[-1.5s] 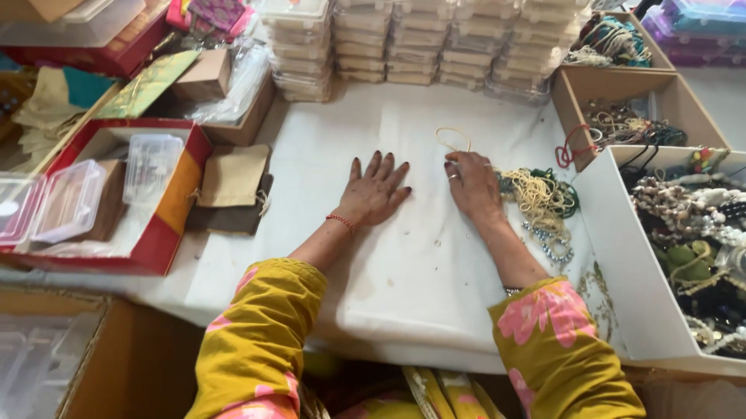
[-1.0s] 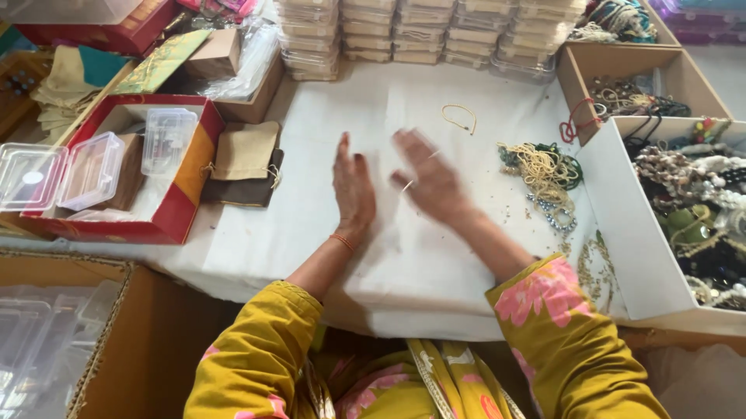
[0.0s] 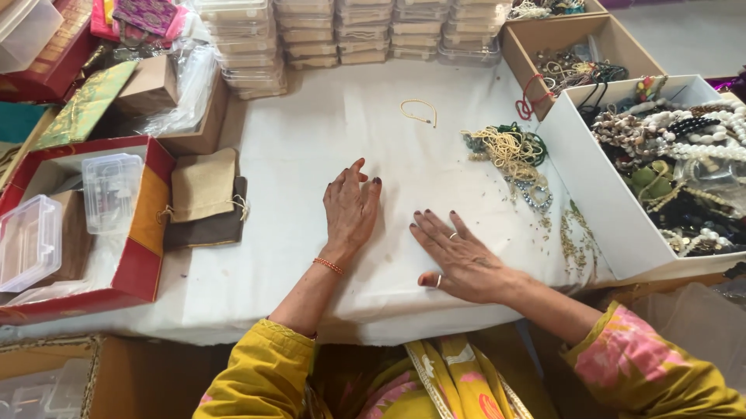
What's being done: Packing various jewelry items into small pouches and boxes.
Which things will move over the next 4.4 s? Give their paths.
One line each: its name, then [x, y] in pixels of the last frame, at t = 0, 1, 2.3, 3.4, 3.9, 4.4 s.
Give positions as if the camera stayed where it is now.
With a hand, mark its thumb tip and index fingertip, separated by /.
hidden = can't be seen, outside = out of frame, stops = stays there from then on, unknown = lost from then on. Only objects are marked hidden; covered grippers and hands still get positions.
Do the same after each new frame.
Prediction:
beige drawstring pouch: [203, 185] [203, 185] [203, 185] [208, 170] [320, 141] [339, 133]
left hand: [376, 183]/[361, 162] [383, 192]/[367, 166] [405, 178]/[397, 159] [205, 194]/[205, 194] [376, 141]/[369, 138] [414, 158]/[414, 153]
right hand: [418, 279]/[415, 225] [425, 208]/[430, 169] [470, 141]/[461, 132] [425, 155]/[427, 138] [447, 139]/[447, 129] [507, 129]/[498, 129]

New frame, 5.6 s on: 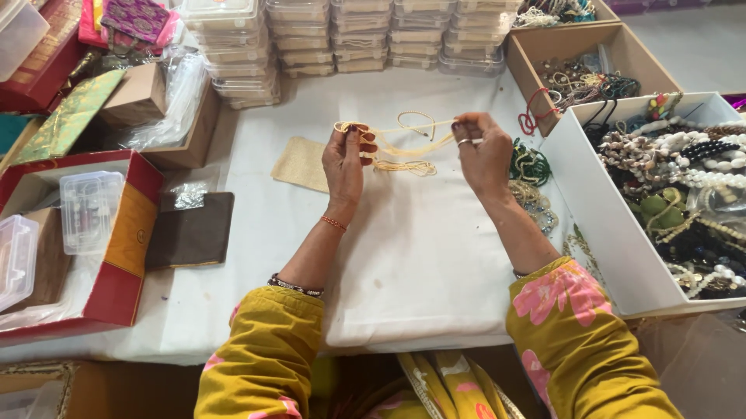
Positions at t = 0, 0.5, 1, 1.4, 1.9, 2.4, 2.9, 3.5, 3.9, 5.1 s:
bundle of cream cords: [390, 151] [388, 166] [412, 173] [404, 166] [420, 163] [402, 182] [406, 183] [430, 171] [410, 188] [428, 177]
left hand: [353, 128]/[366, 131] [365, 131]/[374, 136] [414, 186]/[419, 157] [398, 148]/[407, 147] [396, 151]/[402, 147] [390, 150]/[419, 164] [398, 146]/[404, 168] [407, 153]/[408, 138] [394, 154]/[432, 176] [369, 153]/[364, 144]
right hand: [453, 127]/[455, 122] [412, 181]/[415, 157] [416, 161]/[414, 156] [419, 179]/[408, 152] [416, 172]/[409, 157] [420, 170]/[407, 150] [423, 152]/[385, 172] [431, 142]/[418, 155] [413, 158]/[408, 163] [418, 165]/[414, 161]

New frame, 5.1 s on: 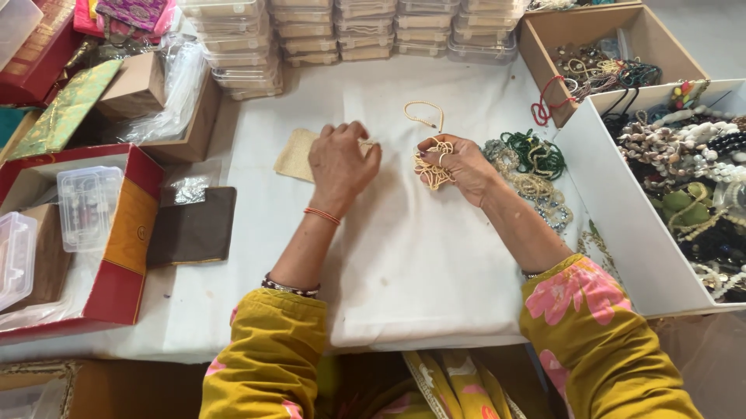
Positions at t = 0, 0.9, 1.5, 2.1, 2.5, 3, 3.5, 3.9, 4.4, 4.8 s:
beige drawstring pouch: [317, 157] [372, 178] [370, 173] [393, 150] [399, 146] [398, 143] [396, 144] [412, 149] [405, 148] [371, 142]
bundle of cream cords: [434, 165] [427, 155] [420, 160] [437, 163] [427, 159] [399, 152] [415, 159] [446, 148] hidden hidden
left hand: [373, 140]/[368, 132] [412, 173]/[419, 170] [414, 175]/[416, 145] [424, 179]/[434, 143] [417, 167]/[418, 133] [394, 154]/[384, 128] [419, 167]/[416, 136] [434, 182]/[450, 150] [402, 158]/[401, 125] [392, 156]/[398, 123]
right hand: [423, 153]/[419, 149] [425, 144]/[420, 134] [418, 168]/[420, 137] [424, 162]/[438, 127] [420, 159]/[436, 126] [409, 175]/[407, 148] [418, 159]/[420, 146] [435, 156]/[441, 118] [437, 135]/[440, 117] [453, 128]/[451, 122]

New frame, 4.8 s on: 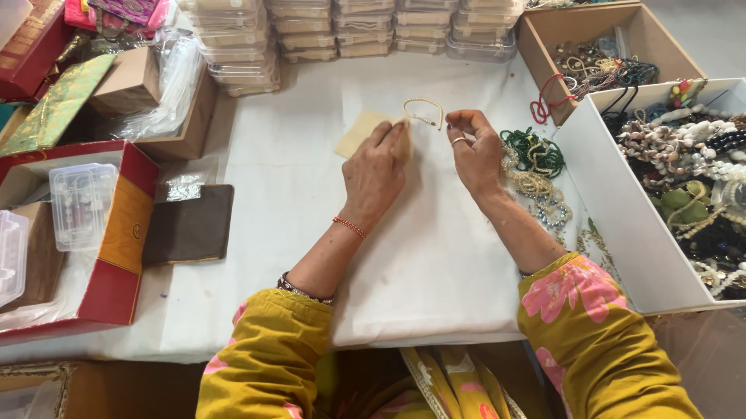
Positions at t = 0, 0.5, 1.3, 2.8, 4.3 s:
beige drawstring pouch: [371, 137] [403, 152] [406, 136] [415, 154] [417, 152]
left hand: [390, 152]/[397, 119] [401, 154]/[416, 143] [396, 134]/[403, 132] [398, 160]/[371, 112] [381, 130]/[398, 132]
right hand: [452, 125]/[450, 118] [431, 156]/[426, 117] [443, 124]/[437, 117] [429, 149]/[424, 137] [434, 138]/[428, 130]

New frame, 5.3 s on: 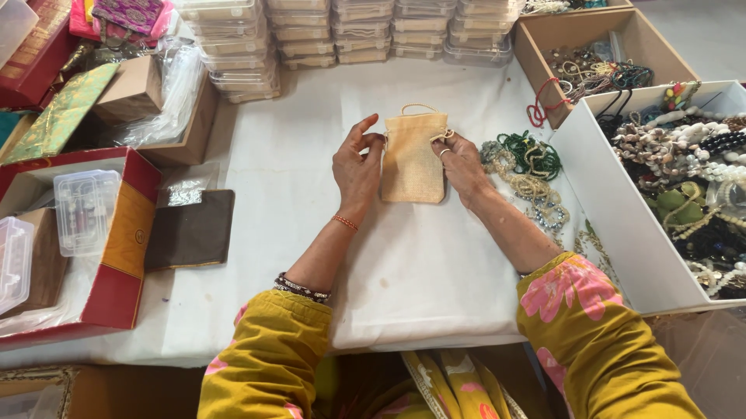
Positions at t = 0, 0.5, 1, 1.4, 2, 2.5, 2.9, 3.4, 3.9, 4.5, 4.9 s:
beige drawstring pouch: [414, 158] [413, 159] [409, 166] [409, 173] [415, 181] [409, 166] [410, 175] [413, 181] [419, 181] [416, 170] [408, 159]
left hand: [378, 137]/[373, 115] [393, 147]/[376, 124] [399, 159]/[391, 155] [378, 177]/[389, 161] [396, 191]/[400, 173] [384, 155]/[381, 153] [388, 162]/[397, 155] [381, 177]/[393, 178] [411, 202]/[400, 176] [398, 171]/[400, 168] [394, 158]/[397, 149]
right hand: [434, 142]/[423, 140] [431, 145]/[421, 142] [429, 157]/[424, 142] [439, 164]/[423, 149] [443, 161]/[428, 156] [438, 146]/[433, 137] [430, 154]/[427, 150] [449, 146]/[440, 145] [433, 154]/[429, 148] [411, 162]/[413, 145] [408, 173]/[407, 140]

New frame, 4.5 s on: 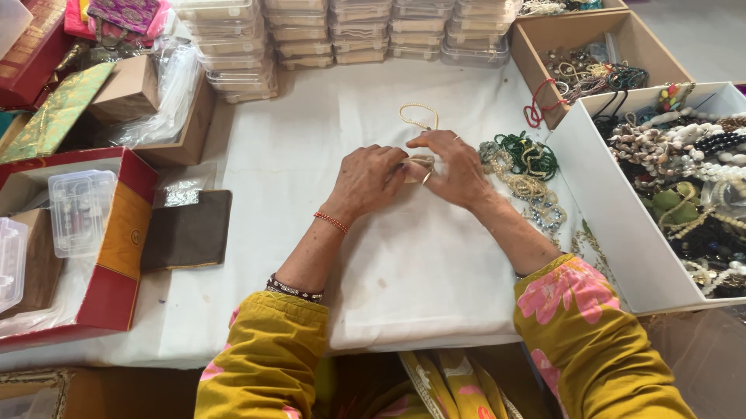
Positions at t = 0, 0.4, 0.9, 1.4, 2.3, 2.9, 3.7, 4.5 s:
beige drawstring pouch: [416, 170] [408, 159] [408, 155] [408, 163] [402, 155] stops
small clear plastic box: [82, 212] [82, 212] [82, 212] [82, 212] [82, 212] [82, 212] [80, 184] [72, 175]
left hand: [398, 171]/[400, 167] [394, 157]/[397, 149] [390, 142]/[393, 139] [393, 147]/[399, 139] [264, 112]/[261, 95] [95, 157]/[30, 155] [125, 170]/[64, 165] [118, 165]/[26, 153]
right hand: [411, 162]/[414, 145] [408, 173]/[407, 140] [423, 143]/[418, 137] [410, 161]/[405, 146] [401, 157]/[395, 154] stops

